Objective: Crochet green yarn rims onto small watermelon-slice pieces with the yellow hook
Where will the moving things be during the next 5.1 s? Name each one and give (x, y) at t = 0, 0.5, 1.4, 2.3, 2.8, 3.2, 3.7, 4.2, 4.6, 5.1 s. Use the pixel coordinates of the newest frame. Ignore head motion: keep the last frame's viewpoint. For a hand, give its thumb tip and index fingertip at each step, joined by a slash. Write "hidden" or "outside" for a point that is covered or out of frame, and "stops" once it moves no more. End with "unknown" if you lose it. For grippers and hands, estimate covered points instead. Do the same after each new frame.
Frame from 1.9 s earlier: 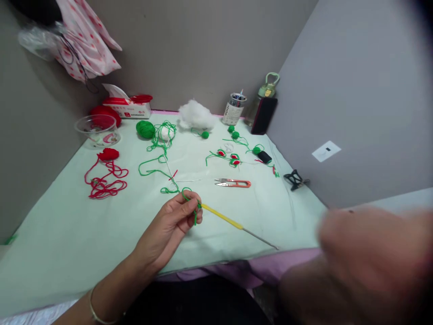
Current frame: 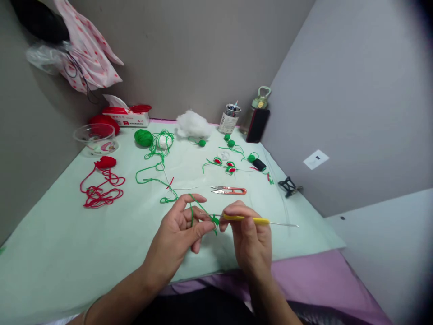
yellow crochet hook: (250, 219) (255, 223) (256, 219) (245, 273) (263, 229) (272, 225) (262, 216) (267, 220) (264, 232) (256, 211)
green crochet piece with trailing yarn: (214, 220) (218, 221) (218, 220) (217, 222) (220, 224) (215, 219) (217, 228) (218, 224) (215, 219) (218, 229)
left hand: (216, 222)/(206, 203) (219, 219)/(212, 195) (217, 216)/(209, 193) (217, 215)/(212, 199) (221, 223)/(216, 205) (217, 217)/(218, 205) (218, 218)/(219, 207) (218, 221)/(215, 206) (215, 216)/(217, 205) (217, 220)/(220, 209)
right hand: (245, 214)/(223, 213) (228, 218)/(222, 213) (236, 213)/(228, 209) (225, 236)/(212, 228) (236, 221)/(224, 223) (246, 218)/(235, 218) (249, 215)/(234, 221) (247, 217)/(232, 220) (235, 220)/(224, 217) (243, 212)/(231, 220)

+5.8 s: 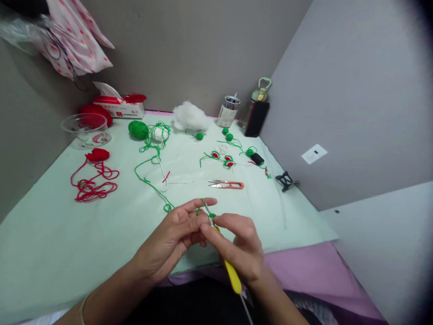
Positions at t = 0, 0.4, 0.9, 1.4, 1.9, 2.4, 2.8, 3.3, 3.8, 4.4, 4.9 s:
yellow crochet hook: (230, 270) (254, 226) (261, 210) (259, 210) (258, 211) (255, 209) (251, 214) (242, 266) (251, 234) (254, 213) (245, 265)
green crochet piece with trailing yarn: (212, 218) (211, 217) (210, 217) (211, 219) (211, 220) (215, 227) (216, 220) (212, 218) stops
left hand: (212, 211)/(215, 200) (214, 218)/(213, 195) (209, 211)/(212, 202) (215, 218)/(213, 199) (217, 215)/(215, 190) (220, 223)/(221, 203) (215, 213)/(216, 198) (214, 214)/(213, 196) (216, 219)/(212, 194) (210, 213)/(213, 201) (214, 214)/(214, 197)
right hand: (213, 233)/(201, 227) (223, 219)/(213, 216) (244, 206)/(234, 209) (244, 206)/(234, 211) (241, 209)/(231, 213) (243, 209)/(232, 215) (231, 211)/(222, 212) (217, 233)/(206, 225) (221, 218)/(211, 214) (236, 211)/(226, 213) (220, 233)/(208, 225)

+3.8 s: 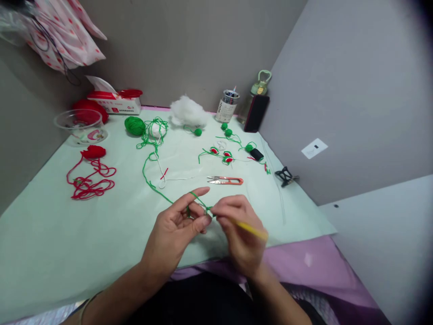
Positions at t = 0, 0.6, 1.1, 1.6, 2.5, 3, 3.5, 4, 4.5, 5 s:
yellow crochet hook: (249, 229) (252, 209) (242, 261) (245, 199) (249, 235) (255, 208) (250, 262) (250, 201) (256, 224) (256, 210)
green crochet piece with trailing yarn: (210, 213) (207, 216) (210, 215) (215, 220) (214, 221) (212, 219) (211, 219) (215, 217) (213, 214) (207, 221)
left hand: (213, 215)/(209, 190) (207, 209)/(210, 197) (211, 211)/(212, 193) (215, 218)/(213, 197) (216, 215)/(217, 195) (212, 215)/(214, 196) (213, 213)/(212, 191) (216, 214)/(213, 194) (214, 210)/(215, 194) (209, 215)/(214, 204)
right hand: (219, 215)/(208, 210) (234, 207)/(224, 209) (217, 229)/(206, 222) (234, 199)/(226, 206) (220, 218)/(212, 211) (236, 207)/(226, 210) (216, 229)/(207, 220) (236, 201)/(226, 205) (228, 213)/(221, 208) (238, 211)/(229, 214)

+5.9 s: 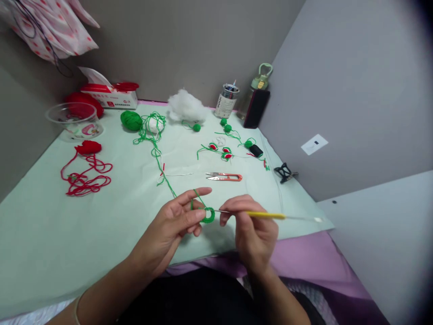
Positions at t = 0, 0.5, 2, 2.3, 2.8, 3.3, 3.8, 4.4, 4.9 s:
yellow crochet hook: (262, 215) (250, 235) (251, 209) (241, 246) (259, 216) (256, 218) (261, 215) (258, 210) (257, 206)
left hand: (212, 206)/(213, 190) (215, 210)/(217, 192) (215, 212)/(211, 187) (214, 211)/(211, 189) (209, 207)/(214, 194) (216, 208)/(213, 189) (210, 209)/(216, 195) (220, 214)/(222, 195) (219, 210)/(218, 194)
right hand: (239, 208)/(227, 208) (222, 217)/(214, 209) (229, 207)/(220, 207) (215, 218)/(207, 211) (233, 209)/(225, 208) (231, 211)/(221, 209) (237, 209)/(230, 208) (236, 206)/(226, 207) (237, 203)/(226, 204)

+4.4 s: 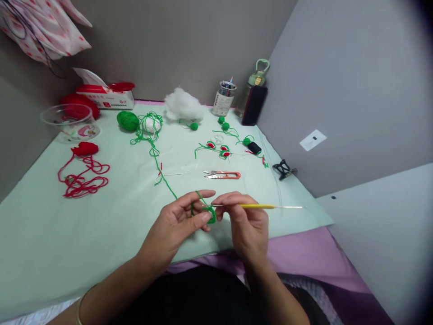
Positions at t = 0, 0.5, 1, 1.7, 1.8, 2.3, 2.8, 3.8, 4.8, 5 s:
yellow crochet hook: (253, 207) (252, 203) (223, 257) (254, 200) (258, 203) (261, 210) (260, 211) (221, 258) (249, 226) (253, 201)
green crochet piece with trailing yarn: (211, 216) (212, 212) (209, 207) (210, 215) (208, 216) (203, 210) (202, 208) (208, 211) (201, 207) (198, 210)
left hand: (216, 212)/(217, 193) (214, 208)/(213, 192) (212, 204)/(211, 188) (211, 208)/(211, 191) (209, 208)/(209, 191) (209, 205)/(209, 188) (206, 205)/(210, 194) (208, 205)/(210, 191) (204, 201)/(206, 188) (201, 201)/(202, 193)
right hand: (231, 203)/(221, 204) (233, 200)/(222, 202) (210, 225)/(202, 218) (236, 200)/(224, 204) (238, 203)/(225, 206) (236, 206)/(221, 206) (233, 204)/(223, 201) (206, 226)/(194, 222) (220, 212)/(210, 206) (236, 197)/(225, 200)

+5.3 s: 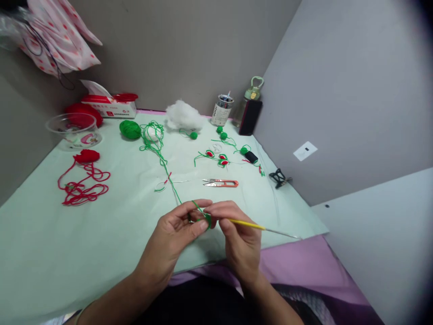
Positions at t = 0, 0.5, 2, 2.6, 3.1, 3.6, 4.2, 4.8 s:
yellow crochet hook: (245, 224) (248, 212) (245, 249) (254, 214) (258, 217) (252, 210) (253, 214) (227, 277)
green crochet piece with trailing yarn: (208, 219) (203, 224) (208, 232) (203, 228) (210, 226) (207, 234) (211, 231) (211, 229)
left hand: (211, 217)/(210, 202) (203, 214)/(204, 201) (210, 221)/(210, 200) (206, 214)/(211, 204) (217, 223)/(214, 200) (214, 234)/(220, 215) (211, 220)/(214, 210) (211, 222)/(212, 201)
right hand: (223, 217)/(213, 215) (228, 215)/(216, 217) (215, 232)/(202, 224) (239, 212)/(229, 216) (242, 216)/(232, 217) (243, 210)/(234, 216) (237, 218)/(225, 221) (212, 238)/(201, 233)

